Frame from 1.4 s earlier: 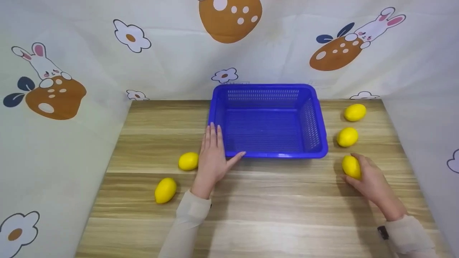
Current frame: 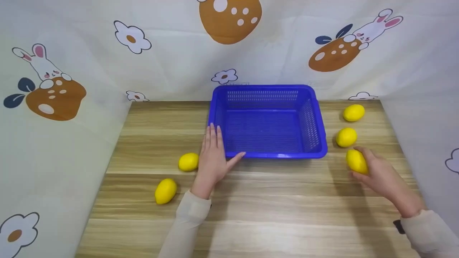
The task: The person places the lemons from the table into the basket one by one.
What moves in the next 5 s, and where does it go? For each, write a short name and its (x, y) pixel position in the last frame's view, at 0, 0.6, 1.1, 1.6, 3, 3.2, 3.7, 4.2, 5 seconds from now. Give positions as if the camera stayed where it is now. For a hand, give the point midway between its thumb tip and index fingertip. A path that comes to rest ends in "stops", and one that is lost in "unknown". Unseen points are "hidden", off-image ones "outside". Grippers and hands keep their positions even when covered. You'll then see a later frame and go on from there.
yellow lemon: (357, 161) (359, 152) (358, 149) (352, 143) (331, 129) (327, 128) (318, 127) (313, 127) (287, 146)
right hand: (350, 162) (350, 152) (350, 150) (344, 143) (321, 127) (317, 127) (309, 124) (303, 124) (300, 121)

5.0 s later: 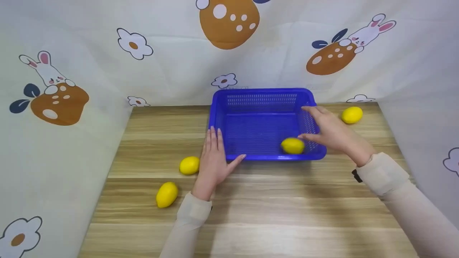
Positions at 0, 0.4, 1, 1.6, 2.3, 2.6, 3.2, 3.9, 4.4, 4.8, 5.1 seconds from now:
right hand: (298, 124) (303, 124) (309, 127) (317, 130) (326, 132) (331, 132) (338, 134) (343, 137) stops

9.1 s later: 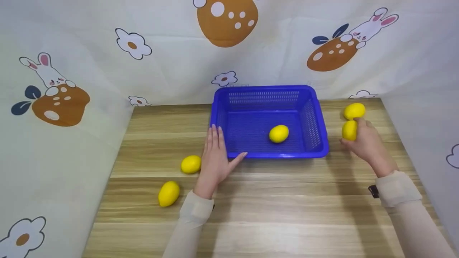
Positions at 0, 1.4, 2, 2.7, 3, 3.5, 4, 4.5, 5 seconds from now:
yellow lemon: (350, 130) (341, 115) (341, 115) (341, 115) (341, 115) (340, 113) (337, 116) (336, 119) (339, 119)
right hand: (346, 131) (341, 131) (341, 126) (340, 120) (339, 118) (337, 115) (335, 117) (333, 120) (334, 121)

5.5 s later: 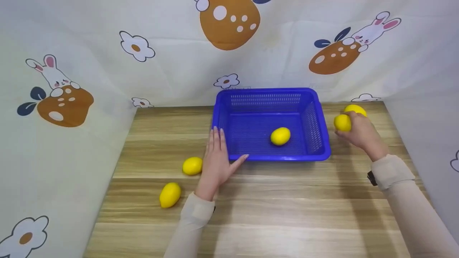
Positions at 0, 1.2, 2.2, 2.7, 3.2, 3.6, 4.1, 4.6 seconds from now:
yellow lemon: (343, 123) (339, 120) (326, 122) (320, 122) (266, 118) stops
right hand: (337, 124) (333, 122) (320, 123) (313, 123) (311, 122) (315, 123) (329, 124) (338, 123)

